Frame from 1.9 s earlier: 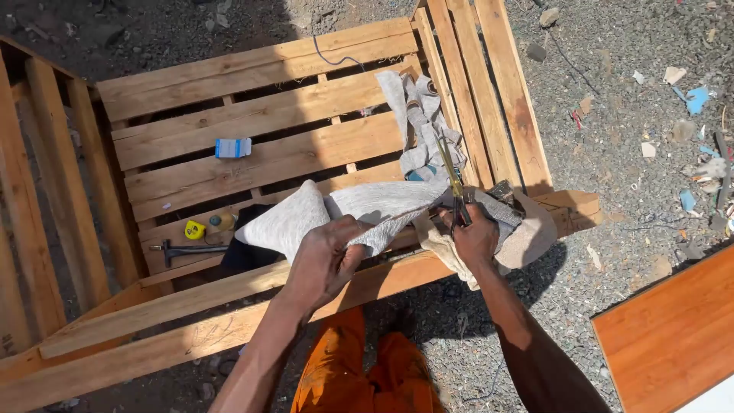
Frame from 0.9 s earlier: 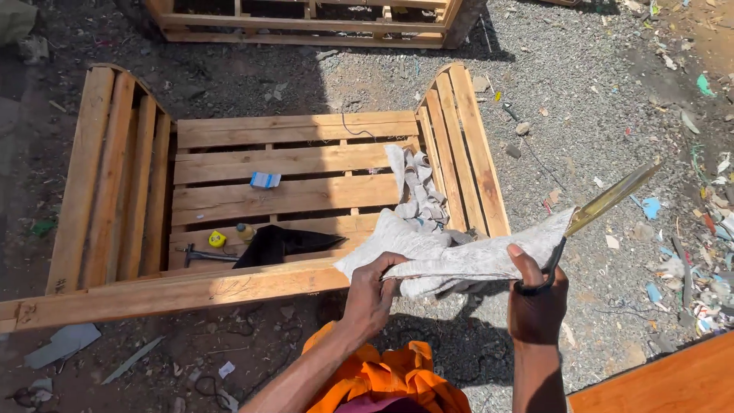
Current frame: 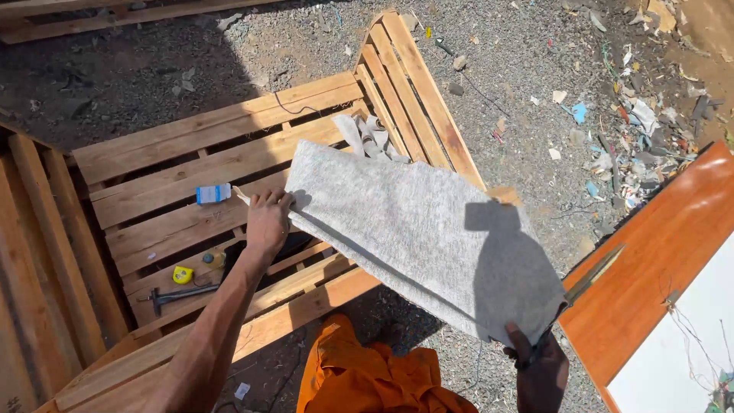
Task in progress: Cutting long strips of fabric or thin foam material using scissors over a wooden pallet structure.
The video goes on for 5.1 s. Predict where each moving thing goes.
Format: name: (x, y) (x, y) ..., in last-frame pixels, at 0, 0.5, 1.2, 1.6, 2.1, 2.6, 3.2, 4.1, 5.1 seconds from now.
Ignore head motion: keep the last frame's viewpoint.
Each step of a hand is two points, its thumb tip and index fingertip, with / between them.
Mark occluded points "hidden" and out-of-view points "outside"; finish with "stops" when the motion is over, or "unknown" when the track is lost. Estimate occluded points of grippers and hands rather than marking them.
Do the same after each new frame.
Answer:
gold-bladed scissors with black handles: (570, 298) (452, 321) (576, 316) (554, 167) (481, 126) (539, 114) (469, 293) (502, 265) (651, 195)
large light grey fabric sheet: (424, 235) (398, 282) (398, 280) (335, 217) (299, 237) (353, 214) (345, 315) (356, 317) (394, 221)
left hand: (290, 205)/(293, 198) (338, 311)/(326, 334) (307, 230)/(295, 238) (142, 162)/(143, 189) (117, 224)/(130, 245) (132, 254)/(147, 308) (207, 380)/(216, 403) (247, 391)/(251, 400) (219, 160)/(209, 187)
right hand: (510, 325)/(517, 325) (423, 349)/(431, 357) (514, 325)/(535, 350) (502, 174)/(515, 202) (448, 138)/(457, 154) (498, 132)/(508, 148) (446, 319)/(446, 318) (474, 292)/(473, 287) (603, 207)/(620, 226)

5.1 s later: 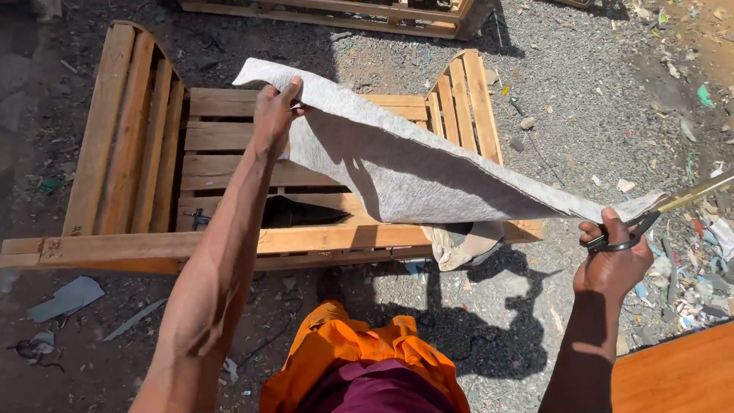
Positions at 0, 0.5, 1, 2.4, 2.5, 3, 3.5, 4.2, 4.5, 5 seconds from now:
gold-bladed scissors with black handles: (658, 209) (425, 286) (412, 288) (450, 402) (436, 401) (409, 380) (400, 346) (394, 325) (384, 291) (373, 270)
large light grey fabric sheet: (413, 166) (404, 221) (417, 251) (418, 270) (416, 269) (415, 270) (415, 268) (416, 257) (419, 255) (416, 243)
left hand: (298, 75)/(283, 95) (352, 212)/(350, 219) (382, 312)/(383, 320) (391, 333)/(389, 351) (391, 337)/(389, 354) (392, 342)/(389, 358) (388, 354)/(388, 364) (378, 364)/(377, 375) (373, 369)/(372, 379) (353, 379)/(349, 367)
right hand: (609, 213)/(623, 237) (397, 312)/(397, 320) (385, 323)/(395, 328) outside outside (407, 403)/outside (410, 364)/(409, 389) (398, 341)/(402, 365) (390, 297)/(386, 329) (378, 278)/(378, 308)

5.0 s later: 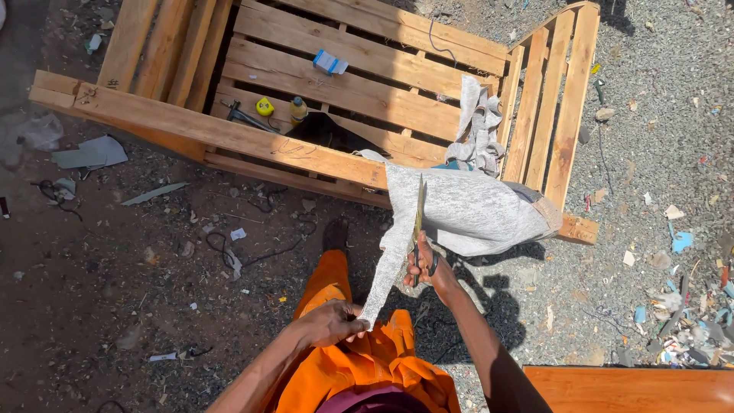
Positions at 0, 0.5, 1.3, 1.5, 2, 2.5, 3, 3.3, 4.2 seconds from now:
gold-bladed scissors with black handles: (417, 225) (410, 214) (399, 217) (400, 214) (398, 223) (396, 220) (393, 207) (381, 198) (351, 170)
large light grey fabric sheet: (470, 211) (463, 208) (458, 204) (453, 202) (454, 194) (444, 199) (457, 206) (457, 206) (434, 189)
light grey fabric strip: (387, 270) (364, 269) (328, 236) (370, 202) (373, 203) (368, 224) (363, 204) (344, 191) (330, 203)
left hand: (368, 324)/(362, 309) (311, 313)/(317, 315) (253, 298)/(254, 305) (357, 204)/(349, 192) (389, 180)/(369, 186) (377, 209)/(355, 223) (376, 205)/(362, 215) (362, 200)/(336, 199) (323, 219)/(305, 234)
right hand: (421, 236)/(410, 264) (411, 221)/(404, 251) (410, 226)/(391, 246) (404, 227)/(404, 250) (398, 237)/(399, 262) (391, 238)/(412, 260) (397, 217)/(400, 246) (373, 208)/(391, 229) (347, 177)/(359, 204)

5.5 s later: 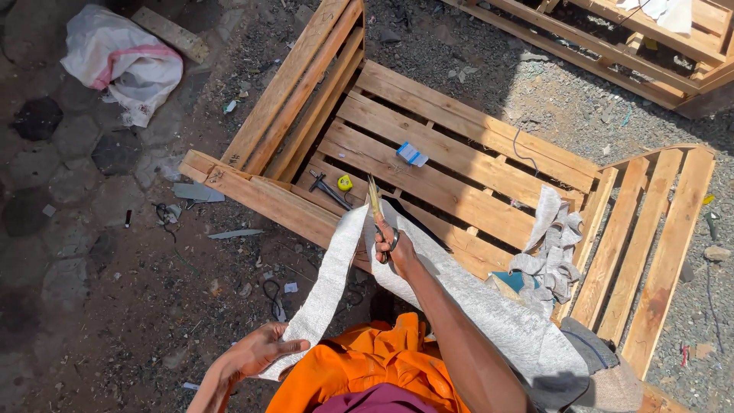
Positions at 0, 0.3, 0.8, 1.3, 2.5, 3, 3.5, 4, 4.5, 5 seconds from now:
gold-bladed scissors with black handles: (377, 213) (439, 199) (542, 343) (598, 396) outside outside (419, 405) (426, 390) (429, 363) (435, 352)
large light grey fabric sheet: (482, 310) (490, 308) (490, 308) (463, 305) (491, 343) (491, 350) (490, 377) (482, 381) (487, 381) (505, 389)
light grey fabric strip: (326, 287) (337, 293) (572, 200) (484, 249) stops
left hand: (308, 340)/(275, 340) (364, 286)/(351, 295) (567, 214)/(552, 212) (387, 295)/(361, 273) (415, 333)/(397, 309) (418, 346)/(415, 365) (409, 370)/(405, 389) (411, 382)/(401, 396) (406, 391)/(387, 400) (401, 403)/(386, 412)
right hand: (380, 218)/(376, 215) (441, 198)/(430, 223) (530, 354)/(507, 364) (547, 379)/(582, 392) outside outside outside (426, 400)/outside (429, 371)/(416, 398) (431, 352)/(426, 378)

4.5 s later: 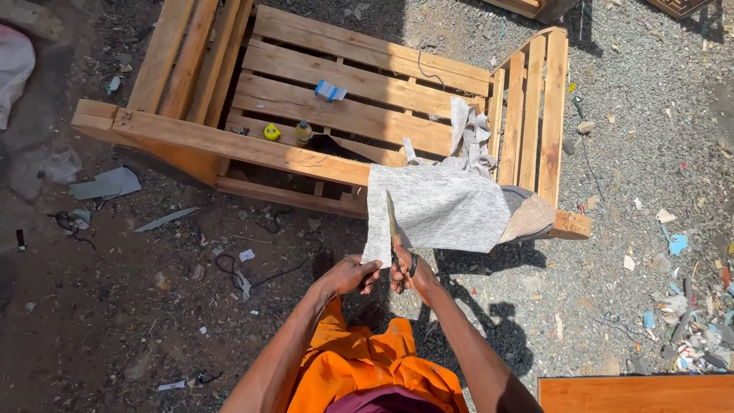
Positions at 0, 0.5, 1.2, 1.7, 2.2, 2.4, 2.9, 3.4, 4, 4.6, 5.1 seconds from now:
gold-bladed scissors with black handles: (395, 234) (397, 222) (392, 209) (387, 217) (394, 218) (397, 217) (382, 210) (371, 197) (360, 194) (350, 189) (338, 186)
large light grey fabric sheet: (442, 209) (452, 205) (450, 195) (440, 191) (439, 193) (440, 199) (436, 199) (428, 186) (425, 194) (420, 195) (414, 190)
light grey fabric strip: (377, 239) (381, 234) (367, 235) (331, 236) (377, 182) (378, 199) (361, 196) (353, 181) (346, 177) (332, 187) (315, 181)
left hand: (381, 264)/(368, 278) (380, 274)/(370, 285) (356, 285)/(333, 299) (276, 287)/(269, 294) (388, 188)/(370, 185) (388, 196)/(373, 204) (373, 201)/(367, 206) (352, 200)/(348, 205) (357, 173)/(343, 192) (331, 184)/(331, 193) (310, 202)/(305, 207)
right hand: (395, 237)/(392, 270) (393, 221)/(395, 249) (387, 218)/(386, 241) (381, 232)/(389, 255) (390, 229)/(389, 254) (394, 228)/(393, 254) (392, 216)/(383, 245) (371, 206)/(370, 234) (356, 203)/(358, 227) (347, 196)/(348, 224) (333, 199)/(341, 222)

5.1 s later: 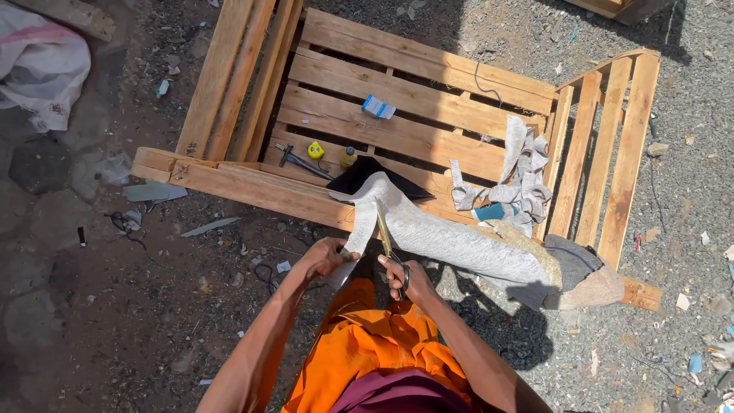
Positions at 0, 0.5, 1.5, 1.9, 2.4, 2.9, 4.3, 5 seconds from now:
gold-bladed scissors with black handles: (387, 243) (403, 257) (394, 252) (389, 241) (377, 236) (372, 239) (481, 266) (531, 319)
large light grey fabric sheet: (464, 247) (473, 249) (469, 245) (471, 245) (470, 247) (465, 245) (463, 243) (441, 236)
light grey fabric strip: (361, 229) (387, 188) (377, 213) (364, 221) (351, 228) (348, 214) (594, 144) (548, 153)
left hand: (355, 253)/(349, 255) (400, 191)/(379, 191) (384, 223)/(373, 221) (367, 231)/(355, 228) (358, 252)/(340, 253) (356, 226)/(355, 245) outside (410, 257)/(404, 266)
right hand: (381, 258)/(387, 281) (407, 277)/(396, 294) (386, 264)/(390, 289) (389, 253)/(399, 276) (375, 248)/(388, 269) (371, 250)/(379, 275) (482, 280)/(461, 282) (492, 315)/(493, 328)

